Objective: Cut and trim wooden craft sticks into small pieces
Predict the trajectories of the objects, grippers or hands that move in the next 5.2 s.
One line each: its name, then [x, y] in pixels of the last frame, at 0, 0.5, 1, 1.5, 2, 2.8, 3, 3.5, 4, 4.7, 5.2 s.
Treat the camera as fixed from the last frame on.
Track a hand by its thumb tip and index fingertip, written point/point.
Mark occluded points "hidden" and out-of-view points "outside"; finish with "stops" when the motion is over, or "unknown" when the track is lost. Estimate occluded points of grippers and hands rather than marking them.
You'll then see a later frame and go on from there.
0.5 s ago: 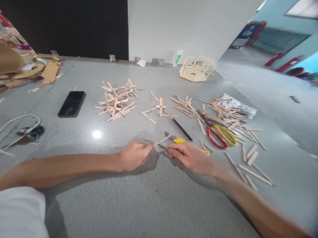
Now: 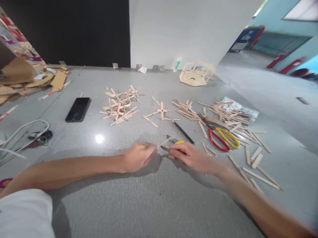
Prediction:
wooden craft stick with pen markings: [163, 142] [160, 137] [160, 138] [163, 141] [162, 125] [170, 126] [177, 140] [159, 149] [158, 152] stops
slim brass-colored metal file: [166, 149] [162, 145] [162, 146] [165, 150] [194, 151] [180, 143] [186, 135] [164, 156] hidden hidden hidden
left hand: [155, 152]/[152, 159] [153, 147]/[150, 154] [155, 143]/[147, 153] [153, 143]/[146, 152] [156, 133]/[155, 145] [157, 140]/[159, 155] [157, 147]/[157, 161] [151, 151]/[145, 159] [155, 151]/[145, 158] stops
right hand: [168, 151]/[177, 162] [162, 147]/[169, 160] [160, 148]/[166, 159] [164, 153]/[170, 167] [190, 141]/[183, 136] [180, 151]/[171, 136] [186, 143]/[179, 132] [176, 157]/[167, 153] [174, 157]/[162, 151] [173, 159]/[159, 155] [176, 159]/[163, 153]

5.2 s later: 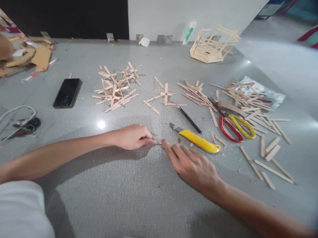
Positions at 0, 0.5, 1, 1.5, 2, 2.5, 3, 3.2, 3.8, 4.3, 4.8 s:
wooden craft stick with pen markings: [159, 143] [159, 143] [159, 143] [159, 143] [159, 143] [160, 142] [170, 139] [182, 121] [192, 130] [159, 149] [158, 146]
slim brass-colored metal file: hidden hidden hidden hidden hidden hidden [191, 155] [197, 145] [195, 151] [165, 145] hidden
left hand: [154, 142]/[141, 148] [153, 142]/[142, 148] [153, 143]/[141, 148] [153, 142]/[142, 149] [153, 142]/[142, 148] [155, 140]/[148, 144] [160, 131]/[152, 137] [165, 122]/[157, 129] [168, 134]/[160, 139] [156, 142]/[142, 149] [156, 143]/[145, 149]
right hand: [178, 151]/[163, 143] [178, 150]/[164, 143] [179, 150]/[164, 142] [178, 150]/[164, 141] [174, 147]/[165, 140] [178, 142]/[168, 135] [181, 146]/[176, 137] [189, 148]/[184, 137] [188, 149]/[184, 135] [180, 148]/[170, 148] [181, 152]/[163, 144]

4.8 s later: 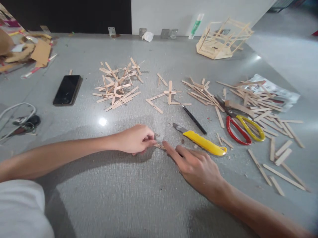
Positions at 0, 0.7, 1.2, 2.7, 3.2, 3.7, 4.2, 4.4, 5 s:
wooden craft stick with pen markings: [160, 147] [161, 148] [160, 147] [162, 145] [160, 139] [186, 126] [201, 142] [197, 140] [181, 103]
slim brass-colored metal file: hidden hidden hidden [178, 154] [187, 129] [186, 134] [184, 136] [184, 137] [165, 142]
left hand: [158, 143]/[147, 150] [158, 144]/[146, 150] [161, 145]/[146, 150] [161, 147]/[149, 149] [155, 137]/[147, 141] [168, 121]/[159, 130] [175, 134]/[162, 142] [172, 133]/[161, 140] [161, 114]/[153, 119]
right hand: [184, 154]/[165, 144] [183, 154]/[167, 145] [184, 156]/[167, 145] [191, 162]/[174, 150] [190, 136]/[184, 131] [185, 140]/[178, 122] [184, 138]/[177, 132] [182, 139]/[175, 132] [175, 148]/[166, 142]

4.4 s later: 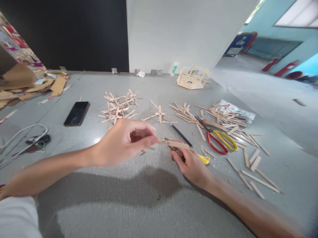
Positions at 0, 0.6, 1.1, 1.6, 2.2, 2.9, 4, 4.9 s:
wooden craft stick with pen markings: [174, 144] [164, 122] [160, 152] [156, 161] [160, 164] [160, 163] [160, 163] [158, 160]
slim brass-colored metal file: [176, 151] [161, 157] stops
yellow utility knife: [202, 159] [202, 159] [184, 146] [176, 164] [172, 163] [171, 163] [171, 162] [162, 156]
left hand: [159, 140]/[153, 147] [152, 129]/[148, 133] [152, 149]/[144, 154] [152, 159]/[142, 157] [152, 159]/[143, 157] [152, 159]/[142, 159] [152, 159]/[143, 159] [152, 157]/[140, 157]
right hand: [173, 151]/[167, 146] [169, 159]/[161, 155] [188, 151]/[184, 151] [182, 167]/[175, 165] [176, 164]/[175, 164] [176, 163]/[175, 164] [176, 162]/[177, 165] [181, 157]/[177, 164]

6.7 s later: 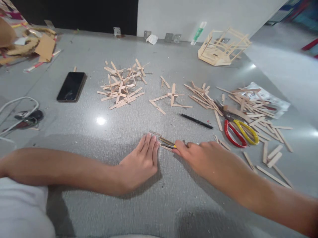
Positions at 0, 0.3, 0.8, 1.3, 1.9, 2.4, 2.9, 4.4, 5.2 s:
right hand: [186, 148]/[184, 152] [188, 150]/[184, 151] [196, 153]/[185, 156] [197, 155]/[184, 158] [196, 153]/[185, 157] [189, 151]/[186, 151] [188, 151]/[184, 151] [198, 153]/[187, 158] [193, 154]/[185, 158]

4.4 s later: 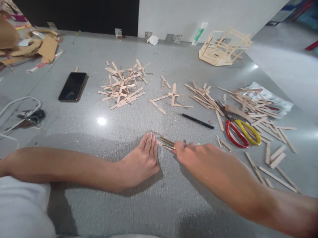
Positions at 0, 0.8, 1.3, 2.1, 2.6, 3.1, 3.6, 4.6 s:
wooden craft stick with pen markings: [166, 147] [166, 148] [165, 148] [165, 147] [165, 148] [165, 148] [164, 147] [183, 164]
yellow utility knife: [173, 148] [176, 147] [174, 148] [174, 146] [170, 147] [171, 148] [173, 148] [201, 148]
left hand: [152, 157]/[157, 143] [151, 157]/[157, 143] [150, 155]/[156, 142] [150, 155]/[156, 142] [149, 155]/[156, 143] [149, 155]/[154, 144] [149, 153]/[154, 144] [185, 143]/[180, 150]
right hand: [199, 153]/[188, 158] [194, 154]/[186, 158] [186, 151]/[184, 156] [184, 151]/[180, 153] [191, 153]/[182, 158] [194, 153]/[184, 160] [190, 152]/[183, 154] [199, 138]/[187, 143]

